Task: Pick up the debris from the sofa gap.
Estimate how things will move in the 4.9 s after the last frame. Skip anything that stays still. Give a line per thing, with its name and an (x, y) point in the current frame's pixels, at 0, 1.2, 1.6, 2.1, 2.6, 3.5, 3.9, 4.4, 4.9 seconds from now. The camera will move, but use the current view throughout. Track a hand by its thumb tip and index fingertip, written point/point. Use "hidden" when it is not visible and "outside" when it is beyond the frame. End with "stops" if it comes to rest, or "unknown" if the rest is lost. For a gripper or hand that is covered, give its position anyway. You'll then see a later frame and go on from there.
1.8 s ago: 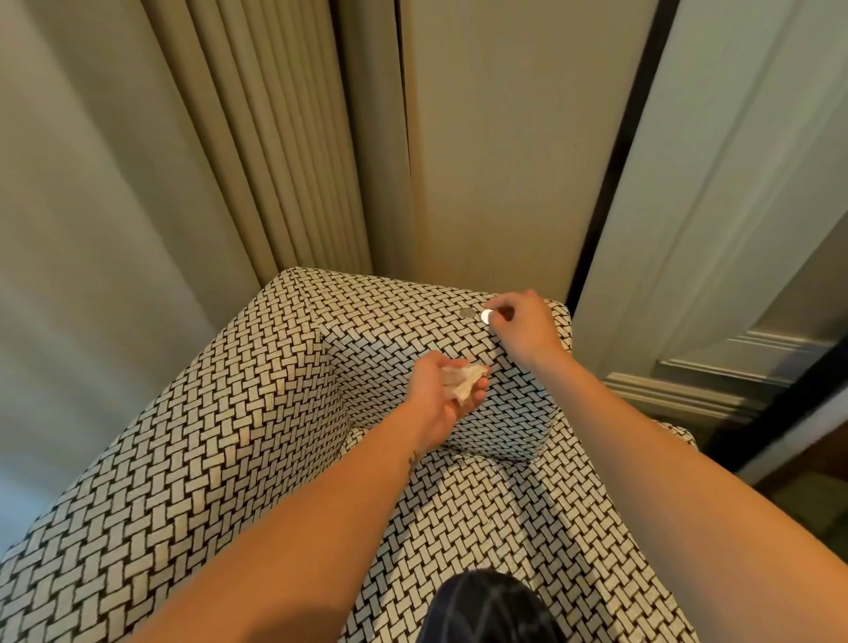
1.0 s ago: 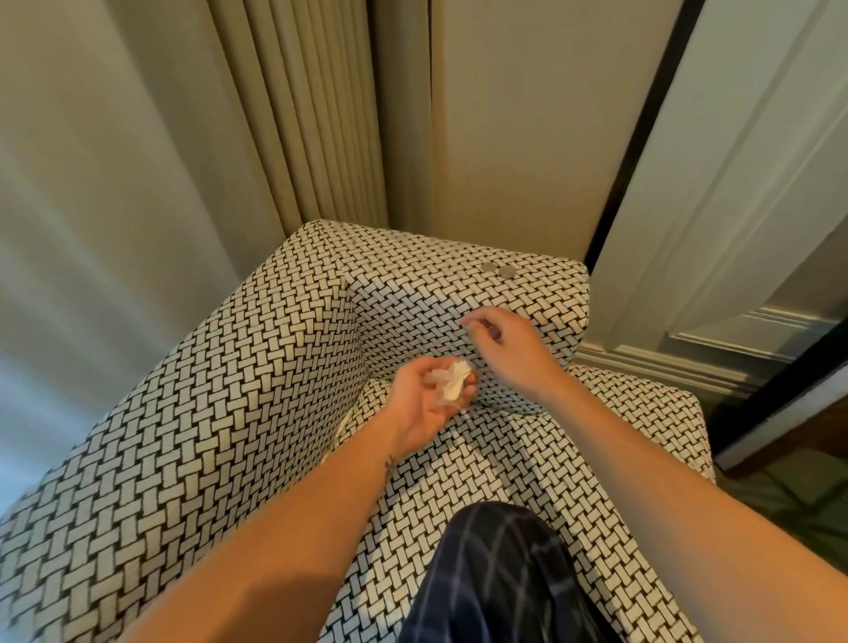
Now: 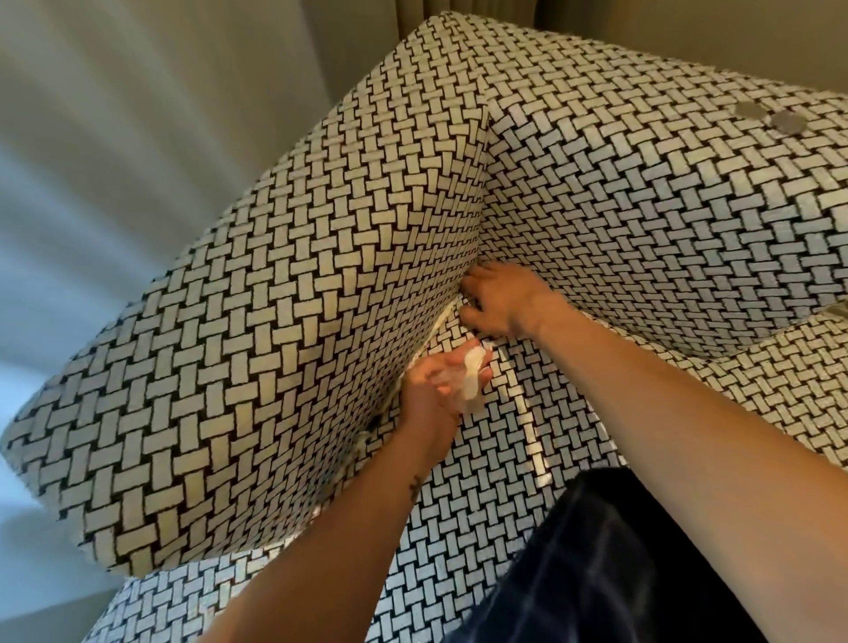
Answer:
crumpled white tissue scraps: (470, 375) (472, 377) (472, 375) (471, 376) (472, 379) (445, 376) (472, 395) (448, 412) (443, 410)
left hand: (468, 369)/(476, 362) (436, 352)/(468, 371) (437, 352)/(466, 372) (438, 354)/(466, 371) (437, 355)/(466, 370) (438, 357)/(460, 353) (450, 374)/(457, 361) (448, 379)/(452, 370) (416, 352)/(441, 372)
right hand: (459, 307)/(467, 284) (438, 318)/(449, 304) (438, 315)/(450, 302) (443, 316)/(450, 313) (462, 310)/(460, 318) (437, 386)/(423, 357) (472, 337)/(460, 320) (431, 324)/(448, 307) (443, 313)/(448, 312)

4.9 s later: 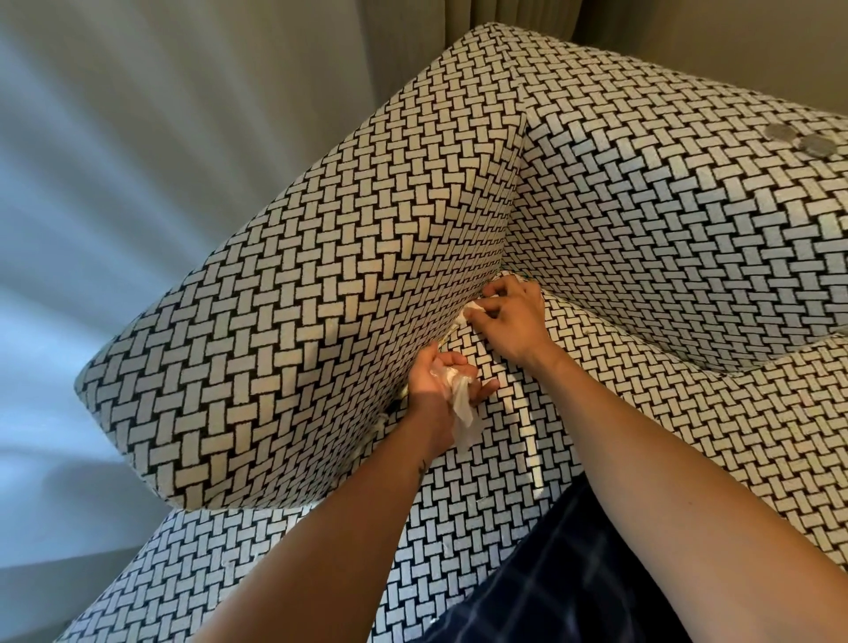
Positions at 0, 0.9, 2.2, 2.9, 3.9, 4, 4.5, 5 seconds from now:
crumpled white tissue scraps: (460, 400) (464, 397) (468, 391) (468, 396) (467, 385) (466, 385) (479, 381) (490, 389)
left hand: (438, 343)/(461, 364) (450, 348)/(476, 363) (454, 345)/(474, 356) (458, 349)/(467, 355) (455, 341)/(479, 350) (454, 337)/(480, 346) (463, 354)/(471, 346) (470, 353)/(476, 362)
right hand: (465, 309)/(470, 308) (475, 319)/(481, 311) (468, 319)/(470, 309) (479, 317)/(481, 325) (461, 367)/(472, 346) (459, 366)/(473, 341) (553, 347)/(541, 325) (540, 370)/(527, 371)

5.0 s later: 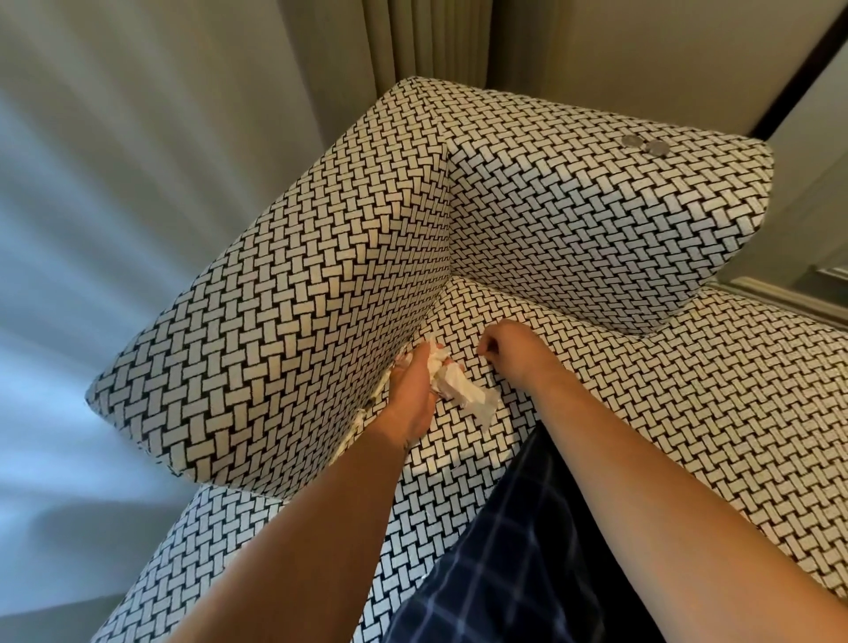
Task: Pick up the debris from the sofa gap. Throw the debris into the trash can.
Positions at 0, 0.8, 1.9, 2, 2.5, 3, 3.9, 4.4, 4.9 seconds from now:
crumpled white tissue scraps: (456, 381) (581, 326) outside outside outside outside hidden hidden hidden
left hand: (431, 346)/(438, 355) (589, 316)/(604, 316) outside outside outside outside (425, 367)/(445, 369) (382, 391)/(426, 391) (388, 395)/(434, 404)
right hand: (492, 352)/(481, 355) (612, 341)/(612, 316) outside outside outside outside (499, 345)/(485, 336) (420, 366)/(413, 354) (399, 355)/(413, 343)

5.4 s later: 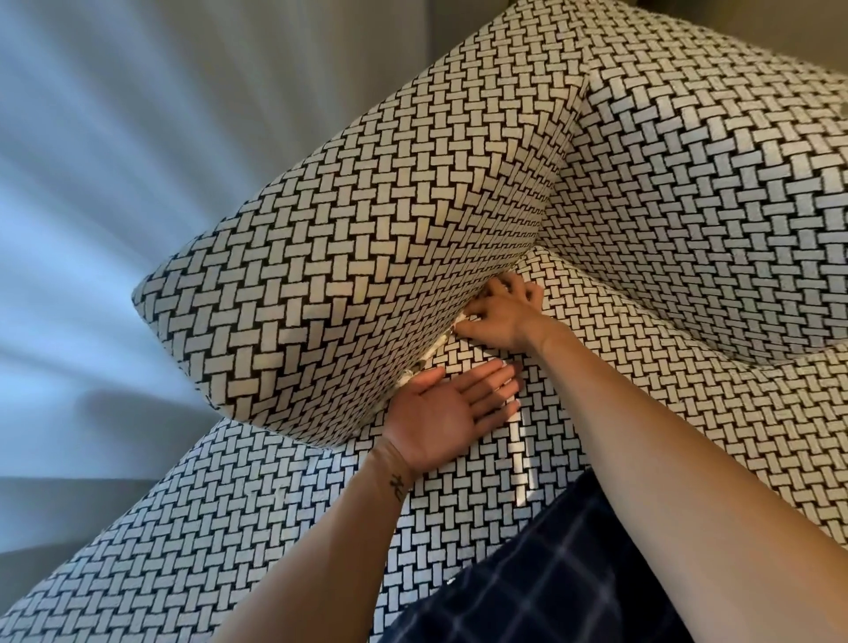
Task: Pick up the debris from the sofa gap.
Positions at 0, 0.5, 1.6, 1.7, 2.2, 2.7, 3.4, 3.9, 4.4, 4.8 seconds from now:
pink, yellow and white paper scraps: hidden hidden (465, 379) (466, 381) (469, 387) (467, 408) (438, 426) stops
left hand: (448, 375)/(495, 385) (449, 369)/(495, 385) (467, 381)/(498, 378) (470, 383)/(497, 375) (462, 381)/(499, 377) (472, 384)/(497, 380) (427, 377)/(468, 395) (469, 406)/(481, 403) (458, 397)/(465, 395) (455, 386)/(467, 392)
right hand: (455, 327)/(460, 317) (441, 331)/(453, 327) (493, 378)/(488, 374) (504, 368)/(503, 366) (536, 345)/(527, 338) (470, 405)/(465, 369) (427, 358)/(438, 361) (445, 408)/(440, 381) (445, 346)/(454, 323) (427, 343)/(444, 335)

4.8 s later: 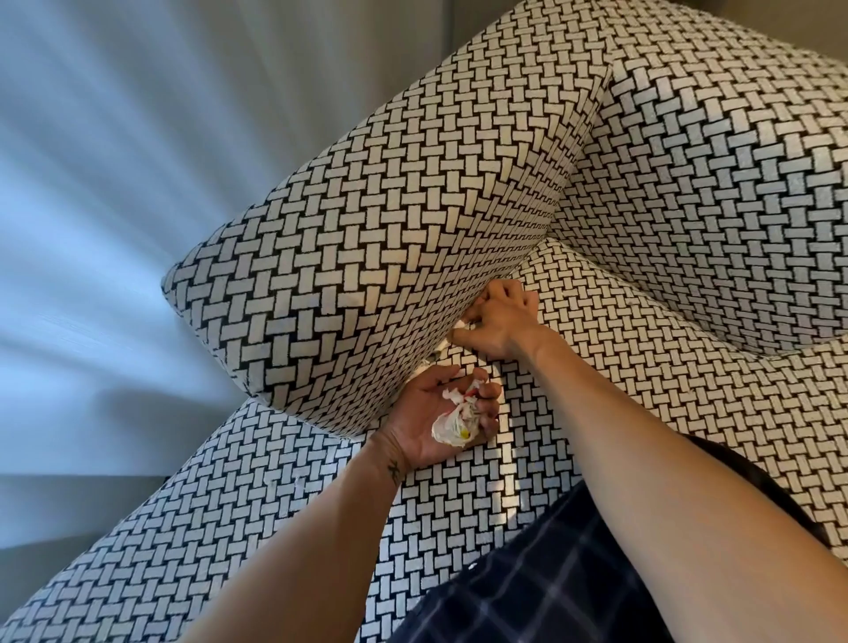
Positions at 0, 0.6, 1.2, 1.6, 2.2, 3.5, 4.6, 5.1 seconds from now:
pink, yellow and white paper scraps: (458, 419) (456, 419) (457, 413) (462, 405) (460, 406) (525, 342) (813, 208) outside
small silver coin: hidden hidden hidden hidden hidden (610, 314) outside outside
left hand: (474, 375)/(486, 381) (475, 370)/(486, 379) (464, 366)/(488, 378) (461, 357)/(500, 376) (490, 394)/(500, 381) (552, 324)/(571, 320) outside outside
right hand: (443, 333)/(458, 325) (442, 337)/(462, 330) (462, 334)/(461, 333) (472, 386)/(475, 382) (493, 361)/(485, 341) (619, 310)/(609, 300) outside outside

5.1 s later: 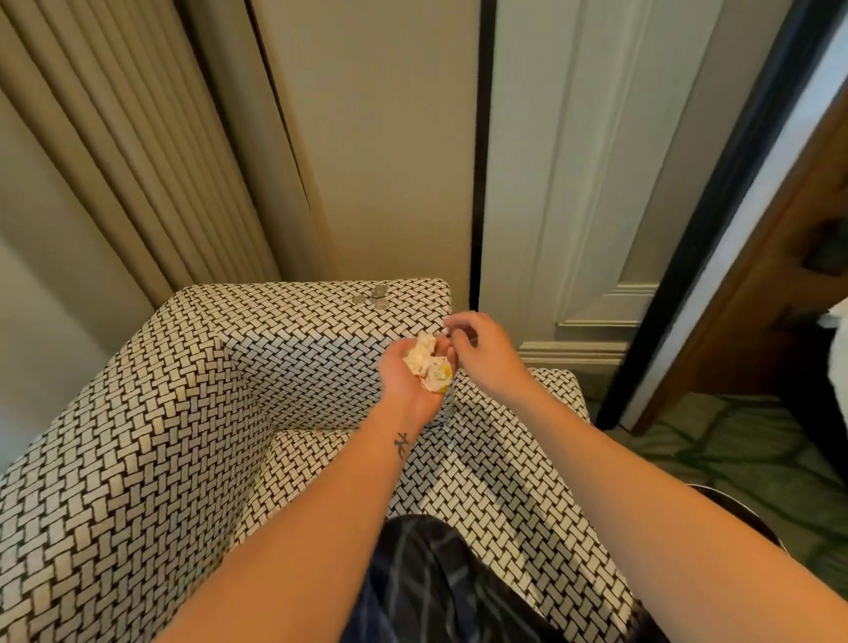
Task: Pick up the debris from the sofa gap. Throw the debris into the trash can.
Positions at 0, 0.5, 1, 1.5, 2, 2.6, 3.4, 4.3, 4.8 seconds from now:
pink, yellow and white paper scraps: (428, 365) (608, 415) (711, 520) (702, 558) (702, 558) hidden hidden hidden hidden
left hand: (419, 343)/(441, 336) (601, 394)/(626, 397) (710, 483)/(737, 497) (722, 501)/(711, 514) (664, 460)/(672, 463) (353, 453)/(379, 442) outside outside/(264, 631) outside/(267, 633)
right hand: (455, 332)/(443, 324) (638, 406)/(628, 395) (727, 502)/(706, 500) (748, 520)/(729, 520) (696, 454)/(677, 448) (393, 425)/(378, 429) (193, 596)/(197, 585) outside/(219, 583) (178, 637)/(208, 604)

